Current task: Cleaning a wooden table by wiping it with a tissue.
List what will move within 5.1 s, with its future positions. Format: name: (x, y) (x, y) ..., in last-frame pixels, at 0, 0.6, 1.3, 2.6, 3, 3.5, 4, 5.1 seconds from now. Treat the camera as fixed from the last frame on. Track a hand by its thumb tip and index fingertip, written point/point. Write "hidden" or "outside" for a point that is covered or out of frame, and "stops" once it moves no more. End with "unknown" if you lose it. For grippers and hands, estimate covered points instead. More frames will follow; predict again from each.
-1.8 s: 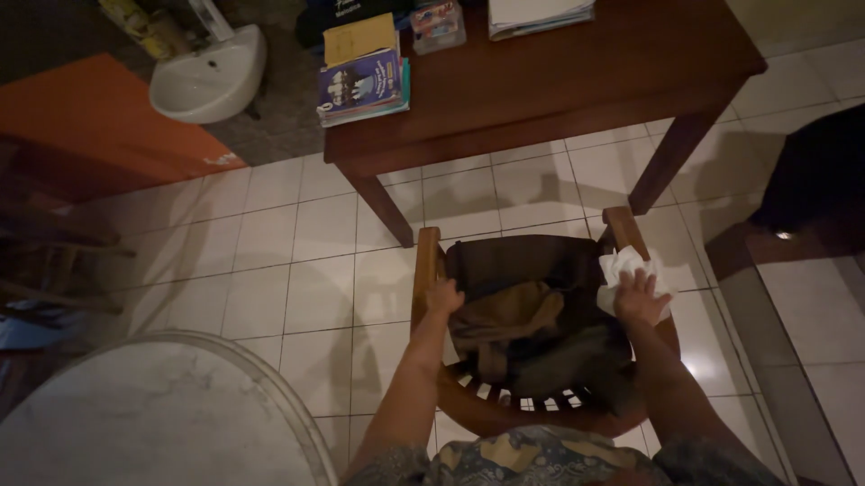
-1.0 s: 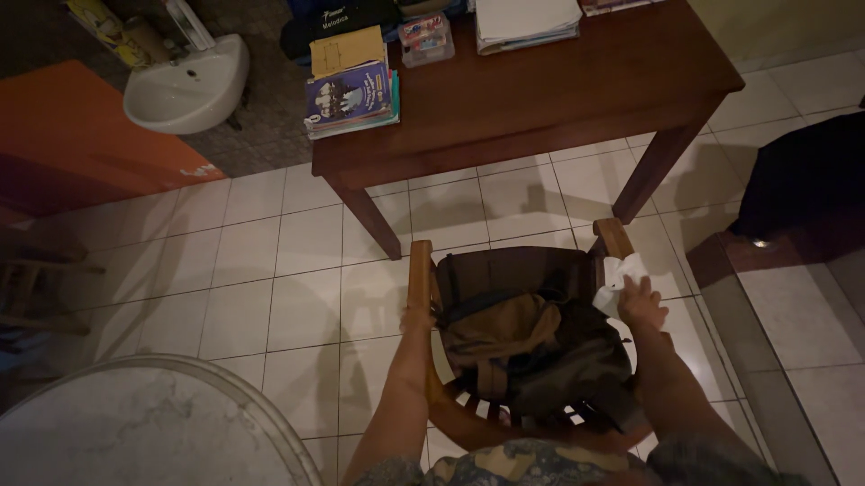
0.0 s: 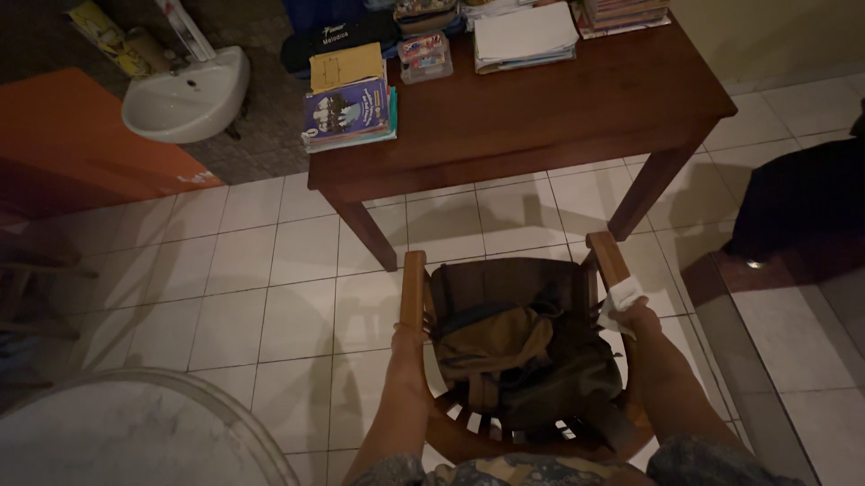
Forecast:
wooden armchair with bags on its seat: (519, 355) (520, 354) (518, 356) (515, 351) (515, 348) (513, 347) (514, 344) (522, 336)
white tissue: (622, 300) (624, 297) (621, 297) (615, 284) (614, 278) (612, 276) (608, 275) (620, 275)
right hand: (606, 315)/(647, 298) (605, 312)/(643, 298) (602, 313)/(642, 300) (596, 289)/(634, 293) (594, 286)/(631, 286) (591, 287)/(626, 284) (591, 280)/(630, 281) (585, 248)/(621, 256)

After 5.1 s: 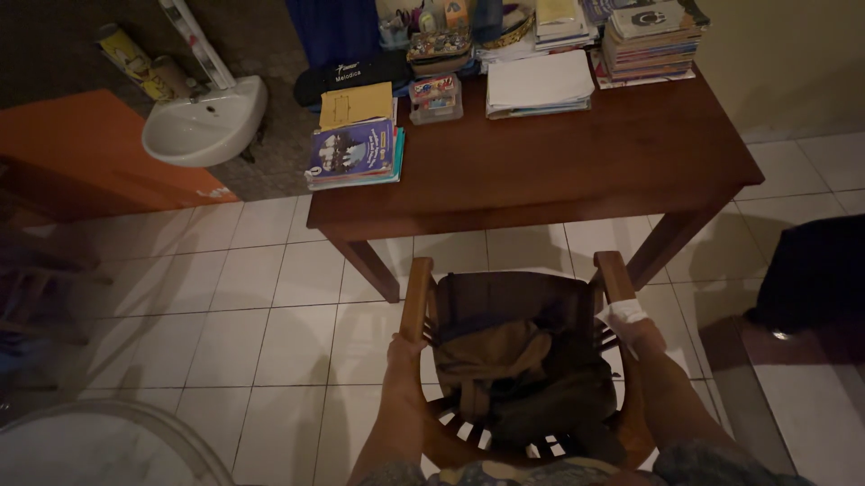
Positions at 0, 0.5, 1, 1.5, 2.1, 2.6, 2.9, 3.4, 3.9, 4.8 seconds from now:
wooden armchair with bags on its seat: (520, 369) (516, 359) (516, 359) (513, 360) (513, 359) (513, 357) (513, 357) (514, 357) (513, 352) (503, 360)
left hand: (431, 343)/(399, 334) (423, 344)/(393, 338) (426, 345)/(392, 340) (424, 345)/(393, 343) (424, 343)/(392, 340) (425, 341)/(392, 337) (424, 342)/(391, 337) (424, 342)/(391, 337) (420, 342)/(389, 333) (413, 344)/(384, 337)
right hand: (588, 284)/(626, 294) (592, 288)/(629, 298) (596, 308)/(633, 315) (597, 308)/(639, 315) (599, 307)/(637, 315) (600, 304)/(639, 313) (600, 304)/(640, 311) (599, 300)/(637, 308) (599, 306)/(632, 307) (593, 332)/(614, 309)

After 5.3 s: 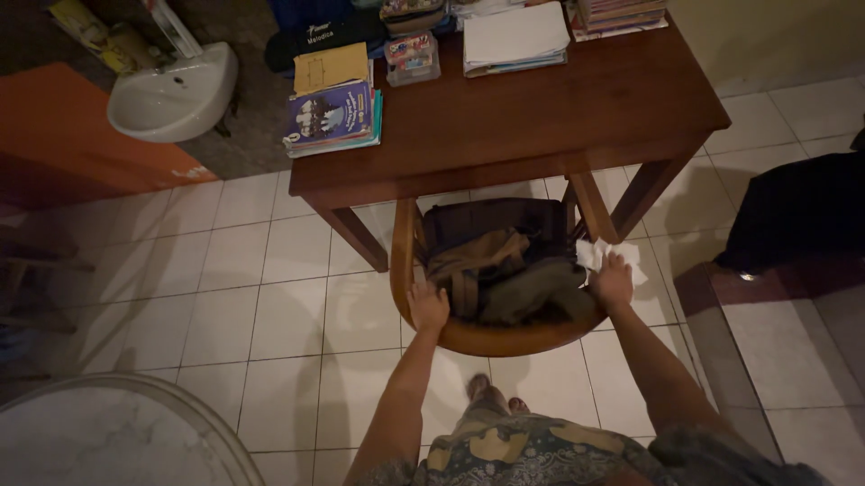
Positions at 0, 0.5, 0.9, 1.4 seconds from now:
wooden armchair with bags on its seat: (504, 269) (494, 259) stops
white tissue: (607, 258) (590, 239) (486, 226) (456, 232)
left hand: (443, 288)/(428, 279) (452, 288)/(446, 288) (450, 245)/(468, 253) (443, 232)/(447, 233)
right hand: (592, 272)/(606, 250) (595, 237)/(596, 234) (508, 204)/(484, 200) (470, 208)/(449, 210)

